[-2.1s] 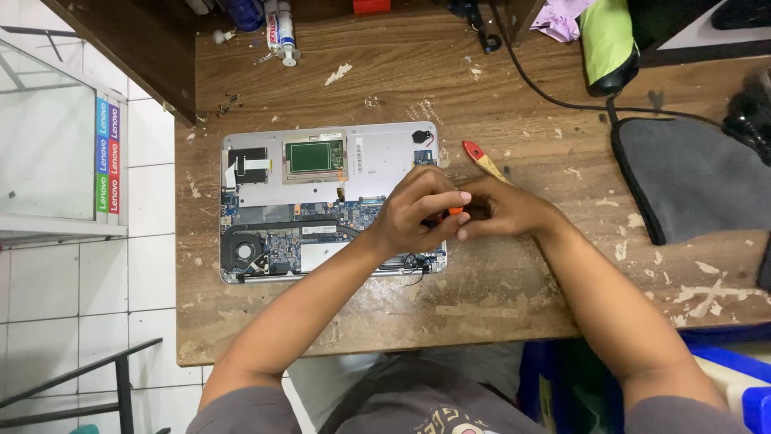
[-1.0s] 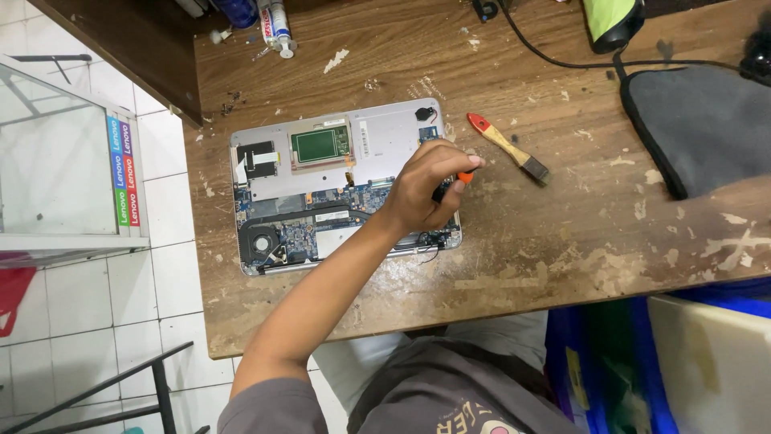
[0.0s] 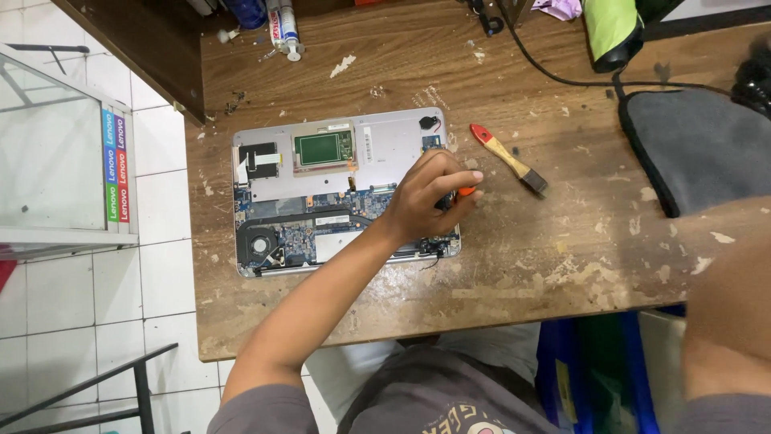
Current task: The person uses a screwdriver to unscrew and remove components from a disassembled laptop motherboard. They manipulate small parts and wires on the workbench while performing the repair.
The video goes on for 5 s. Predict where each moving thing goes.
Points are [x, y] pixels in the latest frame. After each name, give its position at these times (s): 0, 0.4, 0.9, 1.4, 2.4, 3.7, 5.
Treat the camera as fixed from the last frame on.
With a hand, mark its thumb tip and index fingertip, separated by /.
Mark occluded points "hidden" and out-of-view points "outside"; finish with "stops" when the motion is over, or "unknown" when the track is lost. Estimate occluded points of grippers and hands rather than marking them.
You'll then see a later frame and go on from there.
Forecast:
orange and black screwdriver: [463, 193] [470, 189] hidden hidden [477, 188] [470, 178] [521, 132]
small wooden brush with red tip: [508, 158] [508, 158] [508, 158] [508, 158] [508, 158] [463, 139] [472, 152]
left hand: [479, 194]/[481, 177] [470, 200]/[486, 180] [471, 193]/[486, 177] [482, 194]/[487, 177] [476, 183]/[488, 170] [480, 188]/[489, 175] [482, 177]/[480, 162]

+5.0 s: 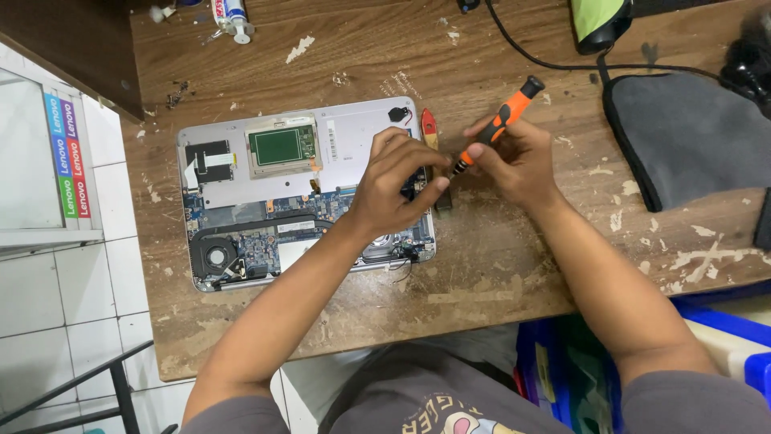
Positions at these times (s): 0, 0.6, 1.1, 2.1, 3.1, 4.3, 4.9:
orange and black screwdriver: [496, 127] [427, 157] [403, 132] [395, 132] [391, 136] [395, 139] [419, 165]
left hand: [453, 181]/[451, 163] [429, 157]/[430, 140] [373, 120]/[380, 115] [363, 120]/[372, 113] [369, 120]/[380, 114] [380, 126]/[385, 123] [420, 160]/[427, 151]
right hand: [470, 145]/[469, 128] [440, 193]/[432, 137] [466, 154]/[469, 142] [482, 148]/[486, 146] [540, 156]/[543, 152] [525, 158]/[520, 155] [428, 207]/[424, 182]

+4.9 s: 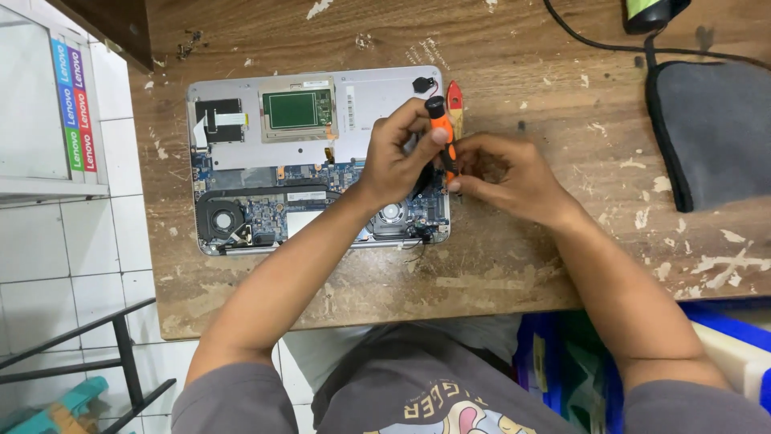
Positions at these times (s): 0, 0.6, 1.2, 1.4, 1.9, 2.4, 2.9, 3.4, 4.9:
orange and black screwdriver: [443, 139] [454, 177] [442, 190] [440, 204] [437, 208] [435, 212] [432, 217] [433, 205] [424, 208]
left hand: [447, 133]/[453, 124] [424, 110]/[458, 122] [422, 118]/[458, 138] [423, 147]/[452, 145] [453, 221]/[464, 205] [433, 225]/[458, 212] [448, 227]/[444, 210] [452, 204]/[444, 196] [446, 220]/[434, 206]
right hand: [448, 185]/[446, 158] [435, 213]/[444, 156] [429, 216]/[431, 177] [428, 223]/[431, 201] [439, 228]/[445, 217] [435, 222]/[446, 214] [431, 232]/[439, 212] [427, 217]/[438, 208] [416, 217]/[423, 214]

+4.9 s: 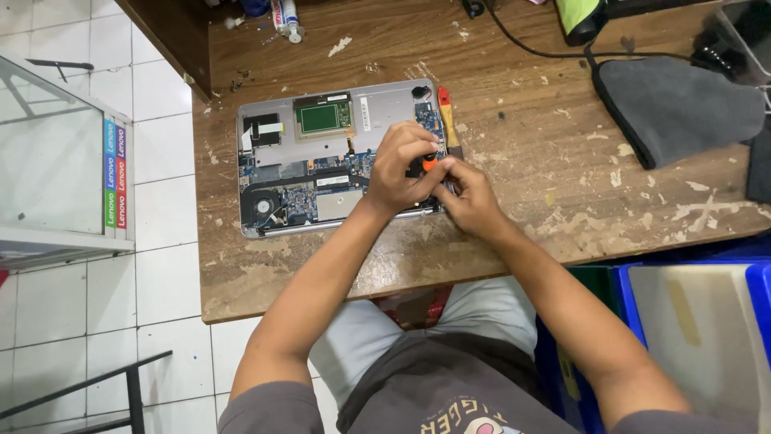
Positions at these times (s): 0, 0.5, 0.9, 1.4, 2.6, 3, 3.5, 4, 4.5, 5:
orange and black screwdriver: [430, 164] [439, 165] [435, 159] hidden [423, 96] [423, 114] [418, 107] [415, 106] [417, 110] [422, 105]
opened silver laptop: [341, 158] [341, 158] [341, 158] [341, 158] [321, 115] [322, 118] [325, 106] stops
left hand: [449, 160]/[438, 148] [457, 157]/[446, 149] [453, 156]/[445, 144] [461, 160]/[471, 143] [424, 103]/[432, 78] [436, 116]/[432, 100] [417, 114]/[428, 94] [428, 118]/[425, 90] [433, 116]/[429, 91] [433, 110]/[430, 87]
right hand: [424, 183]/[430, 181] [431, 183]/[434, 181] [428, 180]/[433, 177] [423, 172]/[424, 158] [409, 125]/[405, 130] [417, 135]/[425, 134] [418, 147]/[416, 144] [420, 139]/[428, 138] [417, 136]/[417, 128] [413, 136]/[411, 130]

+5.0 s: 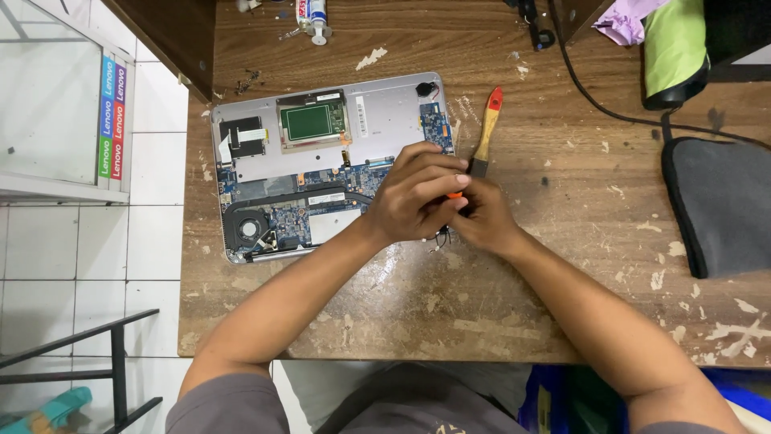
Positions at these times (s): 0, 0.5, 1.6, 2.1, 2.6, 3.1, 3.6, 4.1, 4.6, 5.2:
left hand: [465, 202]/[468, 179] [447, 195]/[462, 173] [452, 194]/[458, 171] [452, 197]/[460, 175] [457, 197]/[462, 177] [461, 203]/[460, 181] [460, 202]/[463, 183] [451, 202]/[465, 180] [444, 203]/[465, 176] [460, 204]/[465, 180]
right hand: [435, 203]/[434, 194] [439, 205]/[441, 198] [441, 202]/[432, 193] [442, 205]/[434, 200] [441, 207]/[432, 200] [443, 204]/[451, 205] [443, 206]/[444, 192] stops

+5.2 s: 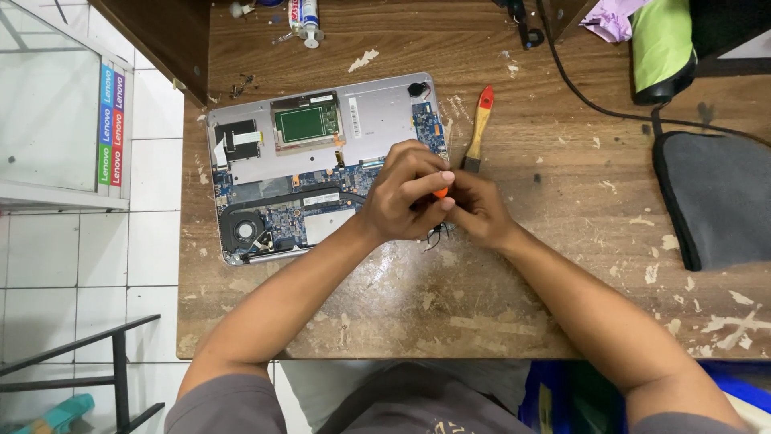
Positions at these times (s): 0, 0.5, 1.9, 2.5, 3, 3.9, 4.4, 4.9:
left hand: [452, 201]/[455, 176] [451, 200]/[462, 176] [452, 199]/[451, 177] [443, 204]/[461, 185] [442, 208]/[460, 185] [438, 207]/[461, 186] [434, 206]/[458, 187] [441, 209]/[456, 188]

